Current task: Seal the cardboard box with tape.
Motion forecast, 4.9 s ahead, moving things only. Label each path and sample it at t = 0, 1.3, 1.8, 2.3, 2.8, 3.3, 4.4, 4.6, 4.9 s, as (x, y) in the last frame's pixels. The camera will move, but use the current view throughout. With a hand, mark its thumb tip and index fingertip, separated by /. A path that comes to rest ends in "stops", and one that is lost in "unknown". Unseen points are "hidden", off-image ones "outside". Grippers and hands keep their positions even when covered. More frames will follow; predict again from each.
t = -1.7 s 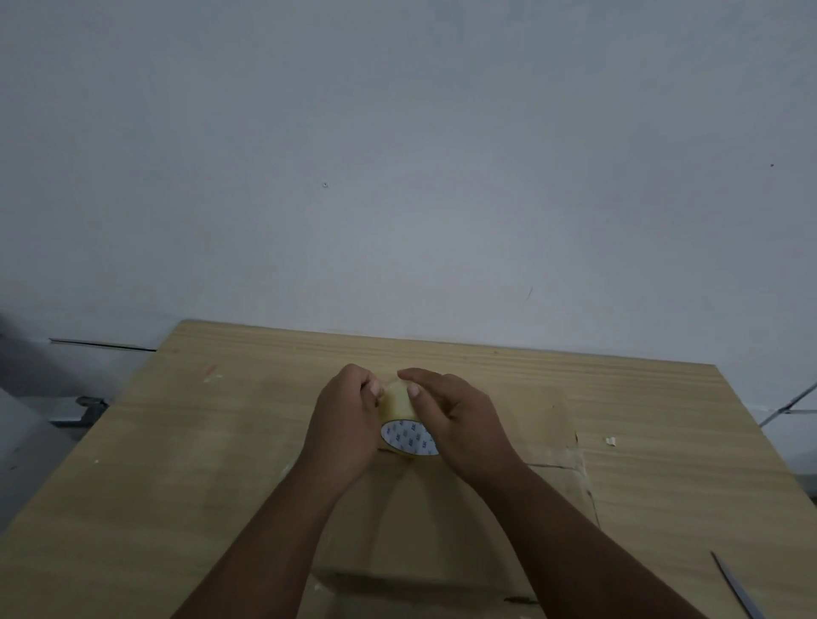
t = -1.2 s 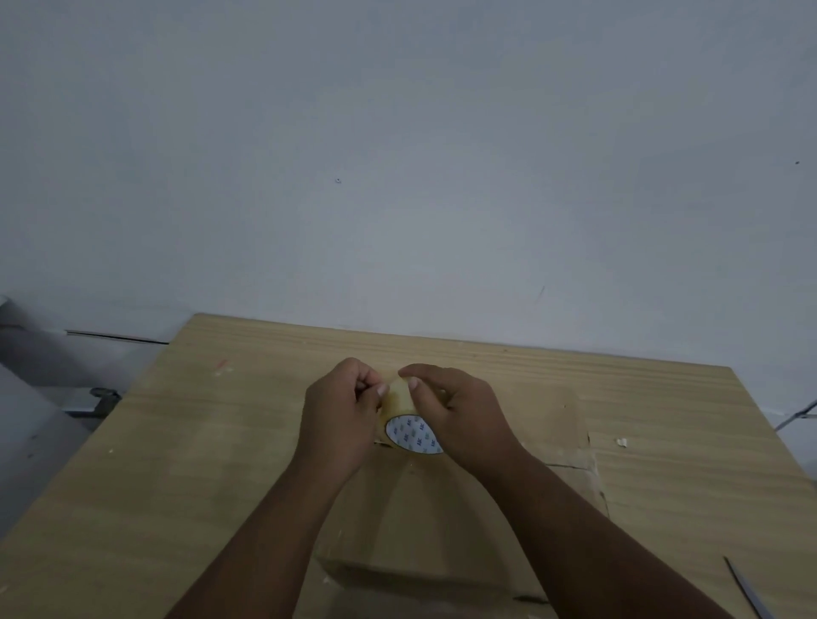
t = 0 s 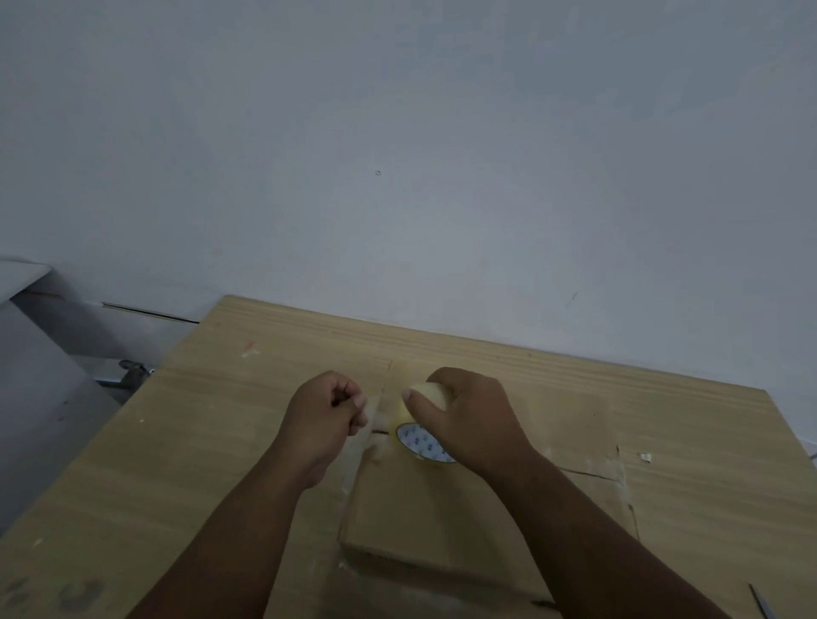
roll of clear yellowish packing tape: (426, 422) (397, 423) (396, 427) (410, 428) (412, 428) (404, 430) (408, 423) (422, 421) (466, 432)
left hand: (352, 400)/(356, 404) (353, 434)/(352, 436) (351, 432)/(353, 433) (341, 420)/(342, 421) (343, 423)/(344, 425) (352, 434)/(353, 436) (397, 487)/(402, 396) (399, 477)/(402, 394) (400, 471)/(400, 393)
right hand: (407, 389)/(426, 406) (358, 394)/(367, 384) (359, 396)/(380, 399) (377, 392)/(377, 388) (379, 400)/(386, 387) (364, 397)/(377, 387) (388, 390)/(400, 381) (405, 384)/(406, 387) (435, 398)/(445, 413)

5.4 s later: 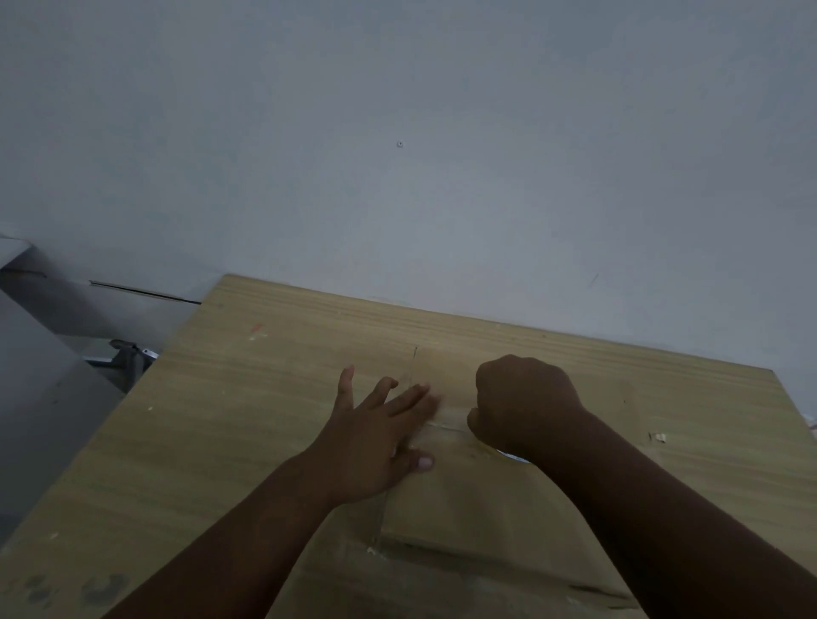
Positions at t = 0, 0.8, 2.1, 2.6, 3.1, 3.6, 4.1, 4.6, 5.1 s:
roll of clear yellowish packing tape: (517, 434) (548, 411) (567, 434) (563, 432) (583, 444) (581, 446) (579, 442) (600, 433) (634, 442)
left hand: (433, 452)/(437, 385) (426, 455)/(439, 410) (444, 459)/(437, 413) (503, 456)/(478, 382) (497, 449)/(477, 395) (523, 470)/(492, 392) (560, 482)/(507, 385) (563, 484)/(513, 388) (559, 473)/(521, 389)
right hand: (470, 399)/(486, 397) (470, 403)/(478, 401) (530, 383)/(574, 421) (534, 386)/(567, 417) (542, 392)/(582, 419) (535, 389)/(576, 410) (523, 385)/(541, 379) (668, 375)/(590, 414) (619, 388)/(638, 434)

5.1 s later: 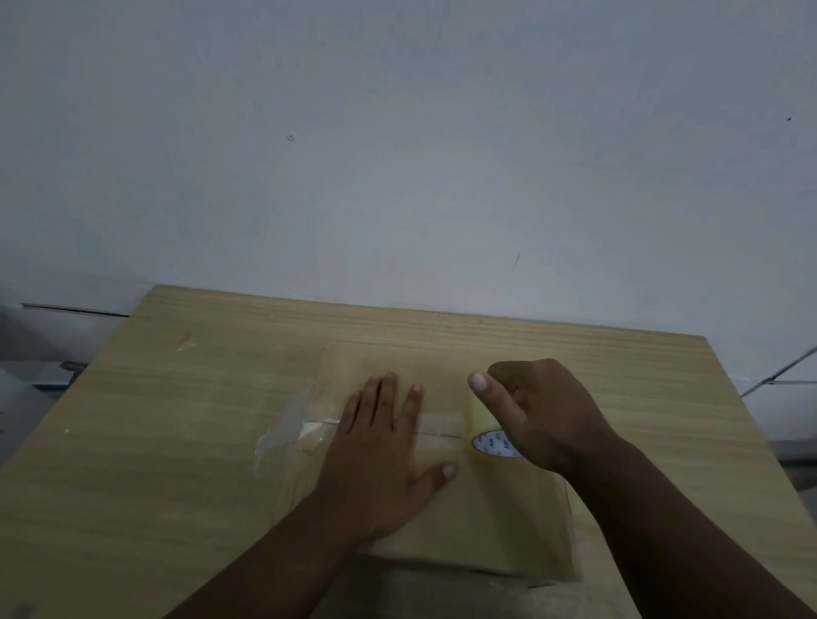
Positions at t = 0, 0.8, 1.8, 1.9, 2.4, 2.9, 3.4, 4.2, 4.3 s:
roll of clear yellowish packing tape: (499, 422) (495, 425) (500, 427) (499, 425) (513, 419) (557, 421) (551, 426) (543, 432) (542, 433)
left hand: (453, 458)/(420, 377) (473, 499)/(438, 376) (484, 482)/(460, 380) (495, 482)/(460, 377) (506, 490)/(463, 376) (507, 479)/(464, 376) (505, 473)/(465, 375) (519, 472)/(477, 379) (524, 471)/(480, 378)
right hand: (476, 369)/(513, 413) (463, 375)/(510, 412) (452, 379)/(508, 410) (450, 379)/(503, 411) (545, 356)/(547, 413) (553, 363)/(589, 406) (538, 379)/(571, 403) (510, 370)/(543, 402) (508, 369)/(539, 403)

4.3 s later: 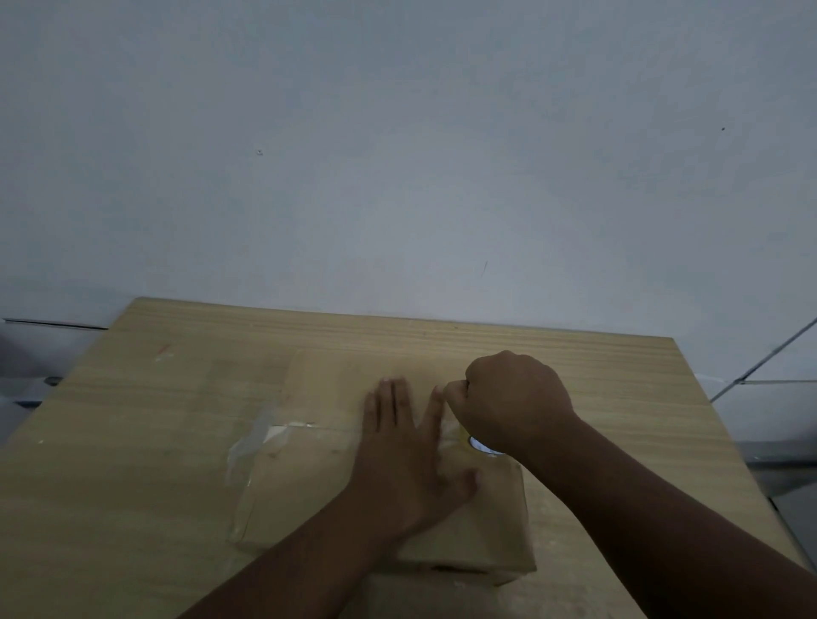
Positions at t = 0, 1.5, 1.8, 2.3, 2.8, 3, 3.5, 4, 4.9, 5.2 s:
roll of clear yellowish packing tape: (493, 429) (569, 446) (568, 448) (557, 453) (549, 450) (550, 454) (550, 450) (551, 449) (331, 307) (306, 303)
brown cardboard box: (391, 457) (391, 457) (391, 457) (391, 457) (391, 457) (391, 457) (391, 457) (383, 458) (266, 429) (249, 432)
left hand: (479, 467)/(440, 379) (501, 465)/(468, 384) (500, 463)/(477, 388) (498, 460)/(498, 402) (530, 497)/(515, 407) (530, 494)/(517, 407) (509, 473)/(510, 410) (484, 457)/(472, 399) (258, 370)/(247, 297) (217, 371)/(209, 298)
right hand: (459, 367)/(487, 399) (556, 403)/(588, 439) (556, 405)/(586, 441) (545, 412)/(581, 446) (530, 410)/(566, 439) (539, 414)/(569, 445) (552, 480)/(521, 477) (513, 474)/(478, 465) (292, 369)/(316, 370) (275, 389)/(363, 358)

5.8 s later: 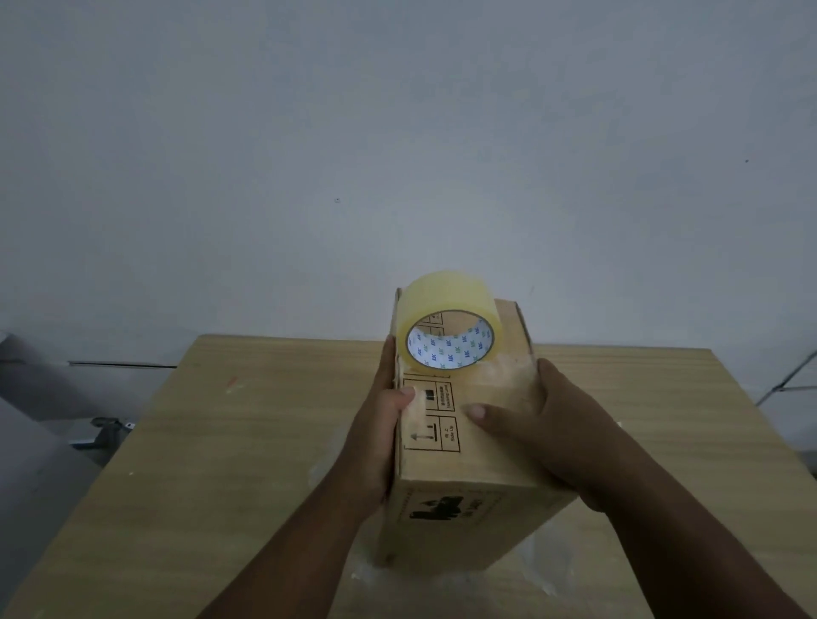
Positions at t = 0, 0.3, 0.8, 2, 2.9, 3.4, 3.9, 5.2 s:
roll of clear yellowish packing tape: (448, 322) (442, 326) (408, 329) (510, 342) (515, 344) (517, 339) (565, 346) (574, 389)
brown cardboard box: (463, 440) (465, 442) (451, 444) (454, 433) (457, 431) (457, 430) (458, 429) (465, 417)
left hand: (416, 388)/(408, 336) (436, 396)/(422, 350) (424, 391)/(410, 342) (423, 369)/(405, 319) (486, 411)/(427, 328) (531, 446)/(441, 332) (527, 442)/(452, 328) (539, 421)/(484, 336)
right hand: (465, 407)/(502, 370) (458, 408)/(520, 371) (405, 283)/(416, 301) (471, 297)/(512, 316) (440, 287)/(504, 319) (575, 256)/(541, 315) (611, 249)/(576, 318) (609, 327)/(594, 381)

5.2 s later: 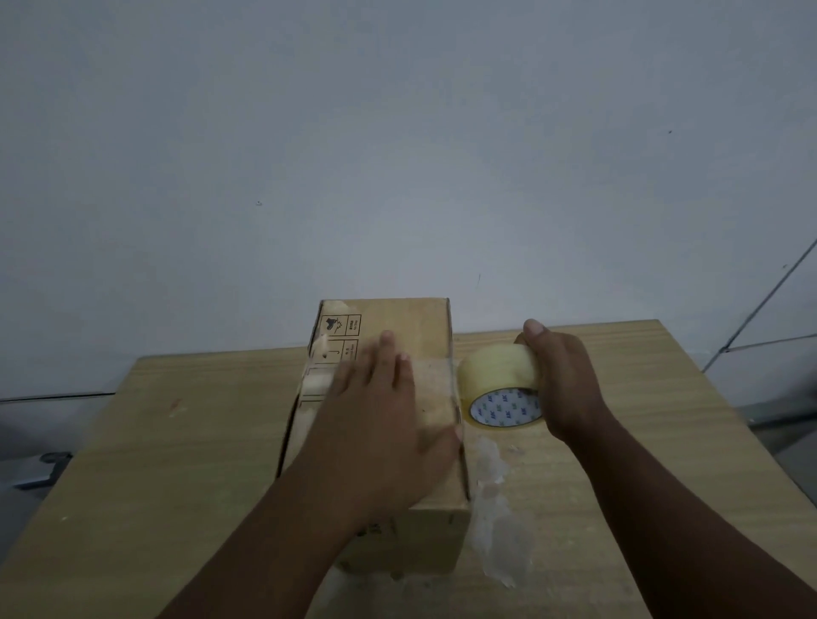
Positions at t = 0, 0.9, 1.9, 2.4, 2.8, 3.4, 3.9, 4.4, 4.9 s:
roll of clear yellowish packing tape: (503, 387) (404, 361) (268, 357) (305, 405) (296, 428) (315, 429) (353, 430) (341, 431) (388, 422)
brown cardboard box: (380, 434) (297, 444) (262, 459) (382, 465) (390, 472) stops
left hand: (462, 427)/(409, 340) (354, 413)/(351, 331) (233, 437)/(230, 374) (307, 477)/(307, 438) (318, 489)/(311, 461) (309, 480)/(291, 435) (312, 474)/(282, 426) (337, 471)/(319, 413) (354, 476)/(309, 411)
right hand: (528, 320)/(525, 375) (421, 271)/(407, 327) (330, 440)/(402, 425) (403, 444)/(493, 412) (398, 453)/(492, 405) (290, 396)/(326, 421) (316, 399)/(362, 418) (296, 397)/(341, 418) (348, 382)/(389, 407)

